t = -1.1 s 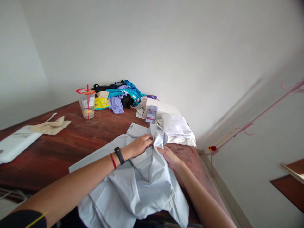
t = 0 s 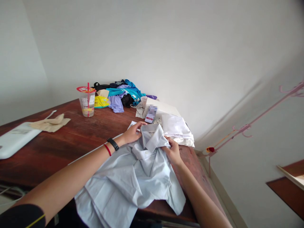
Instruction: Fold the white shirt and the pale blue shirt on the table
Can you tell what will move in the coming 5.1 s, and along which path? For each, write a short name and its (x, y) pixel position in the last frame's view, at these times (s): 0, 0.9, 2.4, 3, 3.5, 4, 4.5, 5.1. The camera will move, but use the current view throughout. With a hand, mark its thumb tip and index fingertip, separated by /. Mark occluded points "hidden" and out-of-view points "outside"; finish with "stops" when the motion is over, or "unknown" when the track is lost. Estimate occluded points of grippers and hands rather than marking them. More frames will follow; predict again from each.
left hand: (143, 134)/(147, 125) (151, 132)/(151, 126) (152, 132)/(150, 135) (152, 132)/(150, 136) (151, 131)/(149, 135) (151, 133)/(149, 135) (154, 147)/(149, 139) (153, 137)/(144, 139)
right hand: (161, 145)/(164, 145) (168, 141)/(167, 141) (171, 139)/(168, 141) (175, 137)/(173, 133) (166, 148)/(167, 141) (167, 145)/(170, 143) (164, 144)/(172, 146) (168, 141)/(169, 138)

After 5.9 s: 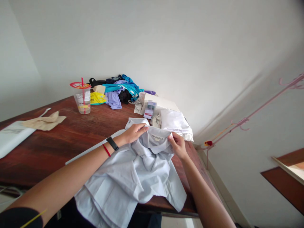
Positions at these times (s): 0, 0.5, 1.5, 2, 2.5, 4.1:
pale blue short-sleeved shirt: (134, 171) (136, 170) (140, 168) (142, 169) (140, 169) (154, 192)
left hand: (149, 128)/(144, 133) (151, 139)/(147, 133) unknown
right hand: (168, 136)/(171, 143) (170, 134)/(174, 142) (169, 134)/(172, 141) (166, 136)/(169, 142) (168, 135)/(170, 142) (212, 132)/(219, 140)

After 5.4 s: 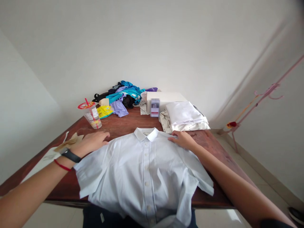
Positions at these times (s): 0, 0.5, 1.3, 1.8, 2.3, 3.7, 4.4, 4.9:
pale blue short-sleeved shirt: (145, 174) (147, 176) (147, 175) (147, 174) (148, 173) (145, 176) (141, 187) (144, 174)
left hand: (109, 142)/(110, 139) (154, 149)/(151, 150) (157, 149)/(157, 151) (158, 150)/(158, 151) (158, 150)/(158, 151) (158, 154)/(160, 150) (162, 168)/(159, 168) (201, 218)/(196, 191)
right hand: (170, 138)/(172, 137) (170, 138)/(172, 138) (178, 145)/(172, 136) (186, 134)/(180, 132) (198, 148)/(184, 141) (187, 167)/(182, 162) (170, 150)/(171, 147) (169, 150)/(167, 143)

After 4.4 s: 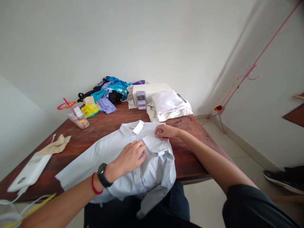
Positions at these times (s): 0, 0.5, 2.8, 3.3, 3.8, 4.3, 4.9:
pale blue short-sleeved shirt: (129, 174) (130, 163) (133, 165) stops
left hand: (147, 154)/(144, 155) (176, 188)/(174, 169) (186, 197)/(180, 201) (181, 176)/(174, 160) (186, 178)/(175, 158) (190, 187)/(181, 160) (188, 197)/(186, 172)
right hand: (155, 138)/(157, 136) (155, 139)/(153, 133) (157, 127)/(160, 126) (156, 131)/(156, 126) (150, 143)/(146, 135) (149, 141)/(145, 134) (155, 133)/(154, 131)

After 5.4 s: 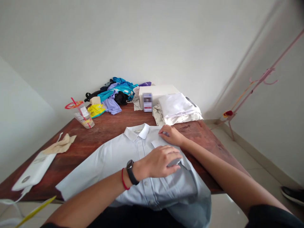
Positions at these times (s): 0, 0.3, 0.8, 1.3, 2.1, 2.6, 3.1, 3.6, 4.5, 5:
pale blue short-sleeved shirt: (135, 158) (133, 158) (133, 160) (137, 165) (138, 160) (136, 163) (136, 164) (136, 166) (142, 175) (144, 174)
left hand: (181, 170)/(183, 159) (181, 182)/(185, 161) (174, 165)/(181, 161) (187, 200)/(184, 196) (193, 161)/(191, 160) (186, 162)/(189, 160) (191, 167)/(193, 161) (202, 198)/(201, 167) (87, 187)/(83, 172) unknown
right hand: (161, 135)/(159, 136) (160, 136)/(159, 137) (160, 136)/(159, 136) (160, 136)/(159, 136) (160, 136)/(159, 136) (160, 136)/(158, 136) (158, 141)/(158, 137) (158, 141)/(159, 138) (158, 142)/(156, 137) (149, 151)/(149, 151)

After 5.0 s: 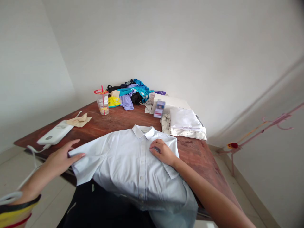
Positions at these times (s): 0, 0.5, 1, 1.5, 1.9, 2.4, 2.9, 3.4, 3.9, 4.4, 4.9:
pale blue short-sleeved shirt: (142, 168) (143, 169) (143, 169) (144, 168) (143, 168) (143, 166) (129, 159) (130, 157) (128, 155) (130, 160) (131, 165)
right hand: (151, 150)/(150, 150) (151, 150)/(150, 150) (151, 151)/(150, 150) (159, 143)/(156, 142) (172, 138)/(172, 135) (170, 141)/(172, 141) (160, 123)/(161, 123) (154, 115)/(154, 113) (158, 141)/(162, 132) (175, 187)/(179, 167) (185, 206)/(184, 214)

